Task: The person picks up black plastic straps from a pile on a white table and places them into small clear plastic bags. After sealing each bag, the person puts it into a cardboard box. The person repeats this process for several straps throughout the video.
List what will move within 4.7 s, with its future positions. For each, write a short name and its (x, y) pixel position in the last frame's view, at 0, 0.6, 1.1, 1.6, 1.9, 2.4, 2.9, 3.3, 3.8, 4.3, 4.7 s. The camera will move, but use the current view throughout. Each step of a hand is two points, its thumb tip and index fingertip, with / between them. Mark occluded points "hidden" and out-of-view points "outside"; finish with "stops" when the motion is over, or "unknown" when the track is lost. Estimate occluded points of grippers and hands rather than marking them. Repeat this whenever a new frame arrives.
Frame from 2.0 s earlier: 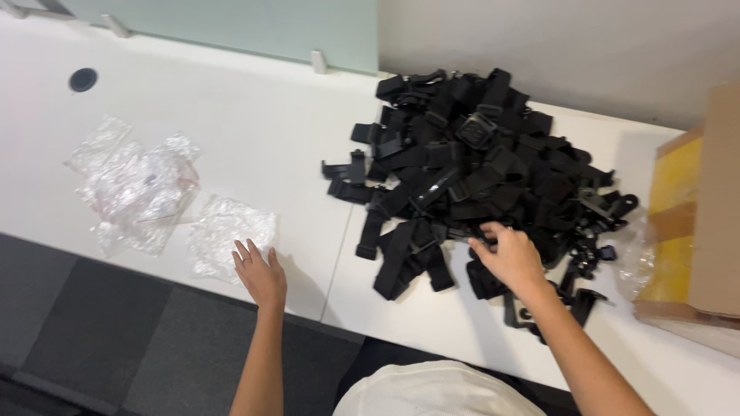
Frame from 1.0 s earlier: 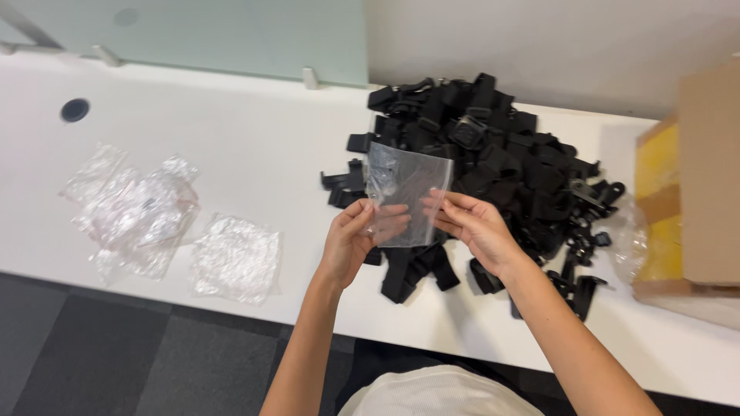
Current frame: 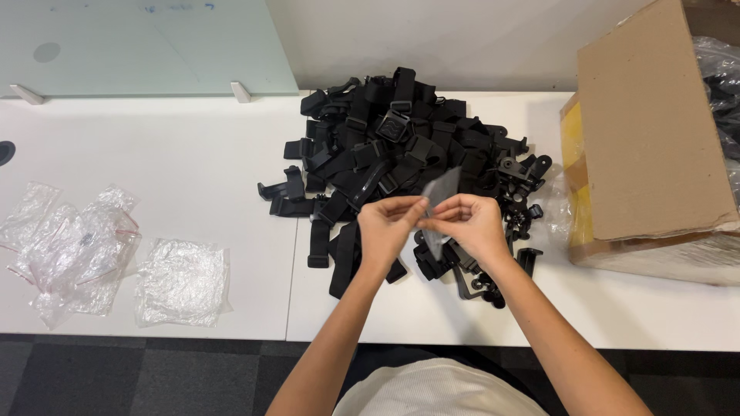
clear plastic zip bag: (438, 210) (423, 220) (396, 223) (391, 216) (415, 217) (402, 199) (408, 225) (432, 233) (429, 252) (426, 252) (423, 249)
black head strap with mount: (435, 261) (435, 261) (429, 260) (447, 233) (467, 204) (444, 214) (431, 231) (428, 237) (429, 254) (424, 254) (422, 253)
left hand: (423, 201)/(419, 197) (392, 228)/(402, 203) (376, 237)/(380, 208) (370, 234)/(372, 201) (392, 234)/(401, 199) (428, 236)/(436, 192) (435, 245)/(437, 205) (414, 240)/(415, 215) (400, 253)/(399, 248) (398, 249)/(388, 233) (399, 243)/(398, 236)
right hand: (428, 220)/(435, 213) (449, 207)/(449, 201) (436, 280)/(422, 248) (444, 245)/(450, 225) (476, 221)/(476, 195) (428, 230)/(439, 202) (441, 248)/(441, 222) (456, 248)/(464, 237) (464, 247)/(460, 239) (457, 246)/(458, 237) (456, 242)/(459, 240)

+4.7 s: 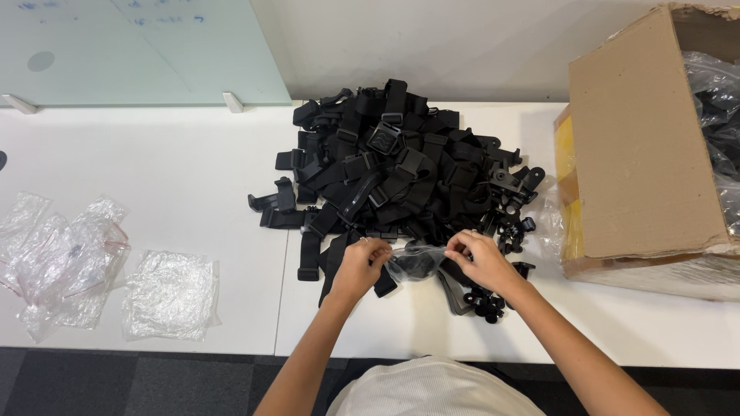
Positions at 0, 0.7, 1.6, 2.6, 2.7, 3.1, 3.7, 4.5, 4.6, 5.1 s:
clear plastic zip bag: (414, 262) (413, 264) (414, 265) (418, 254) (421, 252) (447, 245) (682, 173) (705, 132) (719, 134) hidden
black head strap with mount: (413, 266) (413, 267) (414, 268) (417, 259) (421, 257) (446, 249) (665, 189) (694, 145) (709, 147) hidden
left hand: (390, 255)/(389, 248) (392, 256)/(392, 250) (411, 260)/(408, 255) (411, 253)/(392, 247) (412, 251)/(393, 245) (443, 238)/(420, 232) (683, 124)/(666, 139) (519, 166)/(511, 167) (480, 184)/(472, 183) (271, 265)/(263, 261)
right hand: (447, 255)/(451, 252) (432, 258)/(433, 251) (422, 262)/(424, 257) (426, 249)/(439, 243) (430, 247)/(444, 241) (470, 237)/(480, 226) (637, 226)/(694, 152) (693, 170)/(706, 126) (711, 147)/outside (427, 189)/(428, 143)

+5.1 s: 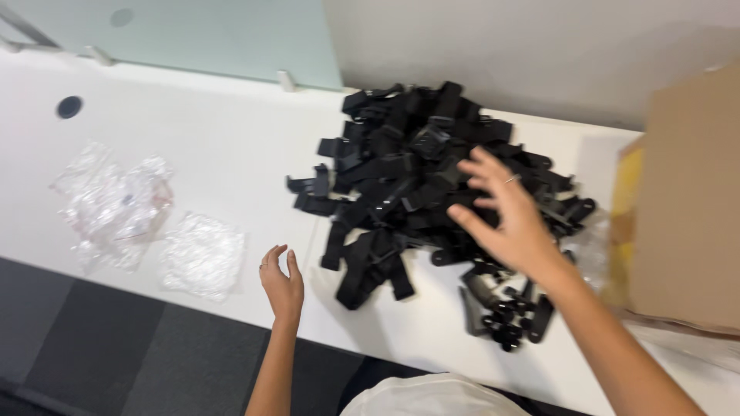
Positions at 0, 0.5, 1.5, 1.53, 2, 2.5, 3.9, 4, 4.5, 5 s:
clear plastic zip bag: (202, 255) (218, 248) (295, 226) (295, 232) (310, 263) stops
left hand: (291, 253)/(285, 248) (248, 263)/(244, 262) (219, 235)/(233, 230) (219, 237)/(229, 234) (293, 221)/(277, 209) (337, 157)/(322, 141) (362, 103)/(353, 92) (366, 110)/(356, 92) (363, 109)/(357, 99) (341, 106)/(343, 99)
right hand: (455, 210)/(464, 162) (343, 230)/(348, 193) (344, 228)/(341, 226) (343, 232)/(340, 231) (364, 242)/(367, 238) (414, 182)/(414, 177) (448, 127)/(450, 122) (445, 125)/(447, 121) (459, 122)/(459, 117) (461, 95)/(474, 69)

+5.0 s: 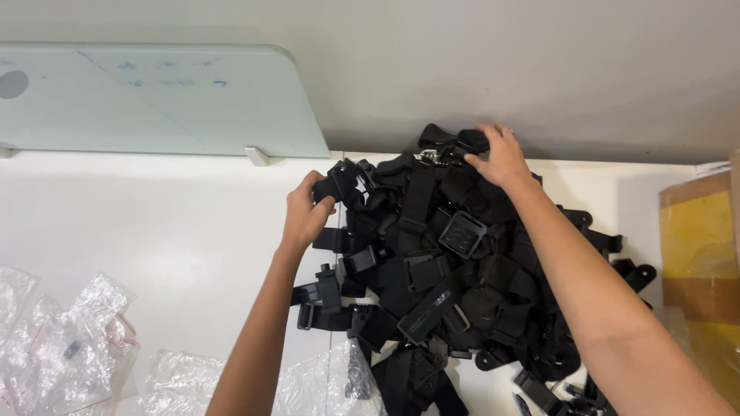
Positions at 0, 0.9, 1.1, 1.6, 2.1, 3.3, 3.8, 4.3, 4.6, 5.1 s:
black head strap with mount: (347, 181) (347, 256) (412, 310) (565, 408) outside outside outside outside outside outside
left hand: (327, 200)/(328, 188) (297, 307)/(287, 287) (352, 355)/(356, 326) outside/(525, 362) outside outside/(576, 366) outside/(598, 372) outside/(597, 386) outside outside
right hand: (467, 157)/(479, 126) (469, 325)/(464, 275) (488, 352)/(470, 309) outside/(601, 389) outside outside outside outside/(635, 406) outside outside

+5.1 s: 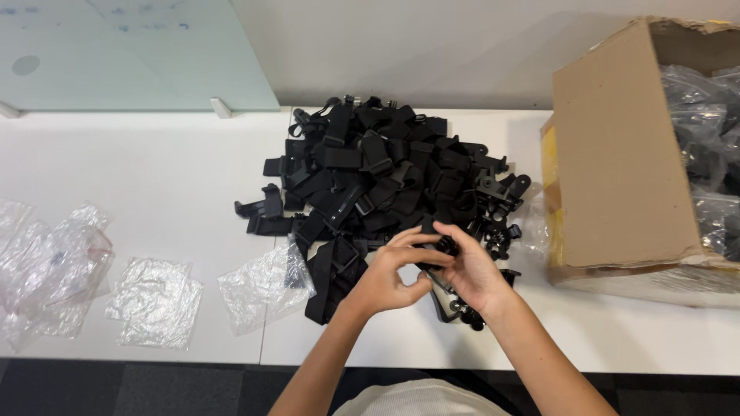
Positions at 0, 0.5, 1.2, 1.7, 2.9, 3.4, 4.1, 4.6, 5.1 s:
clear plastic zip bag: (265, 288) (262, 284) (315, 230) (370, 209) (389, 196) (385, 201) (395, 216) (409, 221) (407, 232)
black head strap with mount: (437, 248) (418, 243) (401, 258) (413, 246) (439, 248) (431, 226) (421, 216) (419, 224) (428, 248)
left hand: (421, 274)/(445, 258) (306, 272)/(295, 272) (324, 233)/(319, 230) (372, 216)/(368, 210) (384, 235)/(410, 204) (397, 239)/(419, 195) (415, 249)/(418, 212) (422, 254)/(412, 240) (399, 269)/(418, 239)
right hand: (443, 222)/(428, 228) (431, 223)/(416, 234) (403, 245)/(388, 234) (415, 237)/(394, 213) (443, 230)/(440, 207) (455, 207)/(438, 205) (443, 229)/(439, 197) (444, 240)/(446, 218) (459, 247)/(458, 238)

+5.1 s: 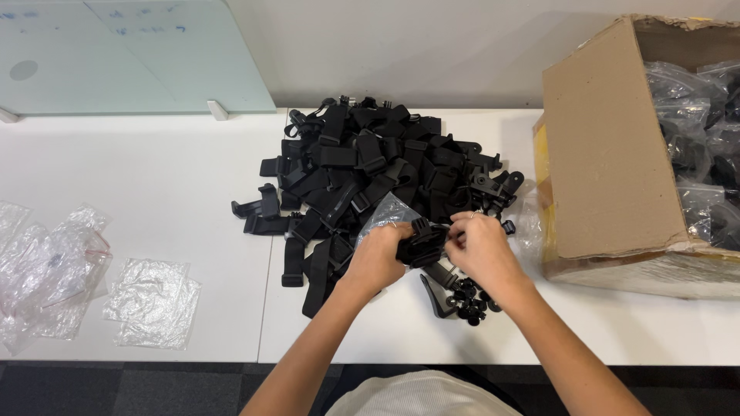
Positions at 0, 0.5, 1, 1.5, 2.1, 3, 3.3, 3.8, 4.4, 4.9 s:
clear plastic zip bag: (400, 228) (405, 230) (409, 232) (426, 248) (420, 256) (410, 270) stops
black head strap with mount: (421, 244) (425, 252) (430, 256) (431, 266) (423, 270) (408, 272) stops
left hand: (393, 264)/(412, 235) (391, 253)/(414, 238) (402, 262)/(421, 244) (400, 274)/(424, 250) (397, 273)/(421, 258) (376, 276)/(380, 269) (380, 267)/(381, 263) (379, 262)/(371, 247) (384, 258)/(381, 255) (391, 259)/(387, 256)
right hand: (451, 242)/(450, 234) (461, 254)/(456, 253) (463, 259)/(449, 239) (472, 270)/(445, 252) (462, 276)/(444, 258) (439, 270)/(437, 265) (448, 263)/(444, 251) (442, 261)/(438, 243) (436, 259)/(438, 253) (428, 260)/(426, 255)

